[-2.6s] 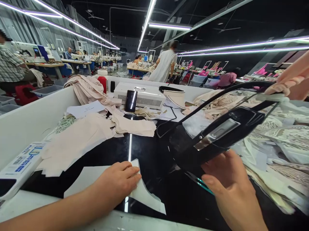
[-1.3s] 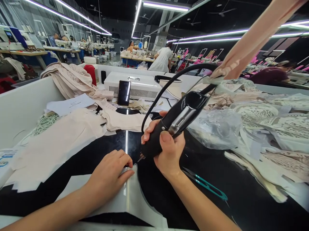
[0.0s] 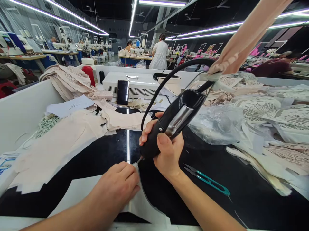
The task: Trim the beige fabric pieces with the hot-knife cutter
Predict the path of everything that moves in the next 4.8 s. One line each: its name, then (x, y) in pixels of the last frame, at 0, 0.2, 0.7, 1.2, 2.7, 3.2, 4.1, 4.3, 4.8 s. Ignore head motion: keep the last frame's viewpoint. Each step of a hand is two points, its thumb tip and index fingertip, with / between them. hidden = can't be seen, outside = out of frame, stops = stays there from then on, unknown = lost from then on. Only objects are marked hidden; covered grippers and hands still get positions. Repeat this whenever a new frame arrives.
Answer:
black hot-knife cutter: (172, 123) (173, 123) (173, 123) (174, 121) (172, 126) (176, 122) (210, 142) (216, 144) (219, 145)
beige fabric piece: (116, 200) (115, 200) (115, 201) (115, 201) (113, 200) (109, 193) (94, 181) stops
left hand: (135, 181)/(135, 188) (135, 180)/(136, 189) (133, 184)/(139, 184) (133, 184)/(140, 180) (135, 182)/(140, 176) (132, 175)/(135, 173) (143, 191)/(147, 186) (142, 192)/(145, 184) (140, 191)/(145, 183)
right hand: (156, 131)/(157, 116) (157, 131)/(158, 117) (157, 131)/(158, 117) (159, 129)/(160, 117) (154, 137)/(156, 122) (151, 136)/(160, 122) (183, 159)/(183, 134) (190, 161)/(189, 134) (186, 161)/(189, 136)

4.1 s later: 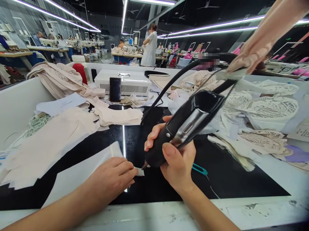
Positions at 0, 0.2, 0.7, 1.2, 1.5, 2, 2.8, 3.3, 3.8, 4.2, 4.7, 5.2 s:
black hot-knife cutter: (186, 127) (191, 128) (192, 128) (184, 125) (194, 125) (186, 126) (200, 130) (196, 133) (200, 134) (191, 123) (174, 124) (173, 125)
left hand: (135, 177)/(138, 173) (134, 178)/(137, 172) (132, 178)/(137, 172) (134, 178)/(137, 172) (134, 178)/(137, 172) (134, 178)/(136, 173) (133, 178)/(136, 173) (132, 176)/(135, 173) (129, 174)/(131, 179) (128, 179)/(130, 181) stops
right hand: (162, 140)/(165, 122) (167, 142)/(169, 122) (164, 142)/(169, 123) (159, 135)/(164, 127) (167, 141)/(171, 127) (160, 138)/(166, 124) (169, 143)/(174, 124) (166, 146)/(171, 126) (170, 148)/(176, 127) (164, 135)/(172, 119) (148, 134)/(156, 120) (146, 136)/(154, 122)

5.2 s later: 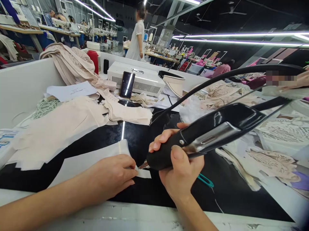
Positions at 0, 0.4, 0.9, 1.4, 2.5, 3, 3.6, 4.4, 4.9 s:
black hot-knife cutter: (205, 135) (220, 141) (226, 148) (236, 152) (211, 132) (196, 127) (186, 128) (193, 135) (188, 137)
beige fabric piece: (94, 162) (93, 162) (94, 162) (94, 161) (120, 179) (113, 179) (112, 179) (109, 181) (109, 182)
left hand: (131, 179)/(136, 180) (131, 179)/(133, 182) (131, 180)/(135, 181) (131, 179)/(134, 181) (129, 167)/(128, 175) (134, 166)/(140, 158) (133, 169)/(139, 159) (130, 171)/(146, 154) (131, 169)/(143, 152)
right hand: (170, 141)/(178, 127) (186, 148)/(192, 131) (190, 158)/(191, 135) (195, 160)/(196, 137) (188, 133)/(190, 130) (176, 131)/(182, 126) (167, 135)/(175, 128) (170, 145)/(177, 139) (167, 148)/(174, 139)

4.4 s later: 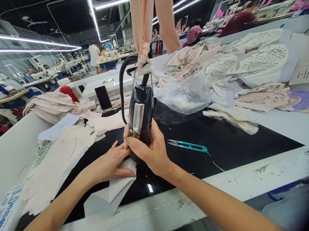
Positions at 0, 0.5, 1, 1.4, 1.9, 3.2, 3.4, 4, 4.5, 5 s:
black hot-knife cutter: (141, 121) (139, 123) (140, 116) (147, 125) (171, 128) (142, 108) (141, 109) (144, 112) (145, 112) (145, 116)
beige fabric piece: (113, 191) (113, 192) (123, 174) (119, 178) (118, 182) (123, 182) (123, 183) (121, 183) (120, 184) (123, 184)
left hand: (132, 173)/(140, 150) (131, 171)/(135, 150) (121, 177)/(129, 175) (117, 160)/(128, 157) (119, 160)/(129, 157) (119, 166)/(130, 158) (118, 166)/(130, 158) (117, 165)/(130, 162) (116, 166)/(129, 164) (122, 174)/(135, 172)
right hand: (124, 138)/(134, 129) (123, 141)/(131, 130) (115, 140)/(131, 120) (121, 145)/(130, 131) (138, 154)/(140, 131) (115, 120)/(124, 109) (114, 122)/(123, 111) (117, 125)/(125, 112) (119, 126)/(126, 114) (120, 131)/(129, 123)

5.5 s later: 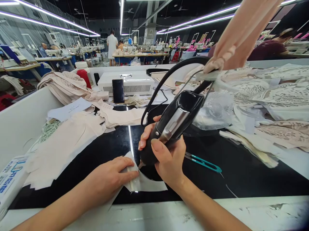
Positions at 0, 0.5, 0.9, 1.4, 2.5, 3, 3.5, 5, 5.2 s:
black hot-knife cutter: (172, 126) (180, 132) (208, 135) (236, 153) (197, 141) (209, 126) (209, 108) stops
beige fabric piece: (127, 182) (129, 183) (130, 184) (121, 180) (118, 180) (128, 183) (121, 164) (123, 115) (124, 116)
left hand: (124, 173)/(138, 175) (126, 175)/(139, 177) (120, 173)/(136, 176) (138, 189)/(148, 188) (134, 195)/(150, 188) (137, 176)/(140, 180) (132, 130)/(133, 133) (79, 123)/(76, 120) (80, 125)/(77, 123)
right hand: (148, 136)/(155, 129) (154, 142)/(161, 131) (175, 147)/(177, 129) (192, 170)/(190, 142) (164, 154)/(167, 140) (176, 141)/(183, 127) (131, 164)/(126, 151) (135, 118)/(132, 116) (131, 122)/(129, 122)

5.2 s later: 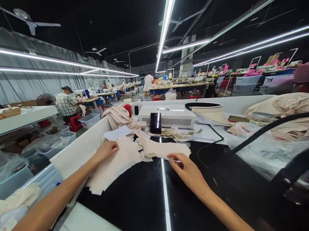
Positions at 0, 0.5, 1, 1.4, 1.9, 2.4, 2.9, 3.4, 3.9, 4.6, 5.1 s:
black hot-knife cutter: (292, 183) (292, 183) (292, 183) (292, 183) (292, 183) (292, 183) (292, 183) (292, 183) (292, 183) (271, 198) (261, 205)
beige fabric piece: (115, 163) (118, 164) (142, 183) (145, 188) (144, 186) (161, 177) (155, 190) (155, 194) (157, 196) (156, 195) (155, 195)
left hand: (121, 149)/(119, 146) (130, 150)/(128, 147) (142, 162)/(139, 164) (156, 166)/(148, 173) (152, 164)/(146, 172) (156, 175)/(155, 179) (167, 223)/(172, 218) (165, 224)/(170, 223) outside outside outside
right hand: (171, 159)/(167, 158) (165, 167)/(161, 167) (150, 173)/(148, 166) (147, 182)/(147, 184) (143, 197)/(154, 202) (159, 182)/(156, 187) (181, 178)/(168, 171) (186, 195)/(168, 188) (245, 189)/outside (222, 208)/(224, 183) (206, 208)/(213, 188)

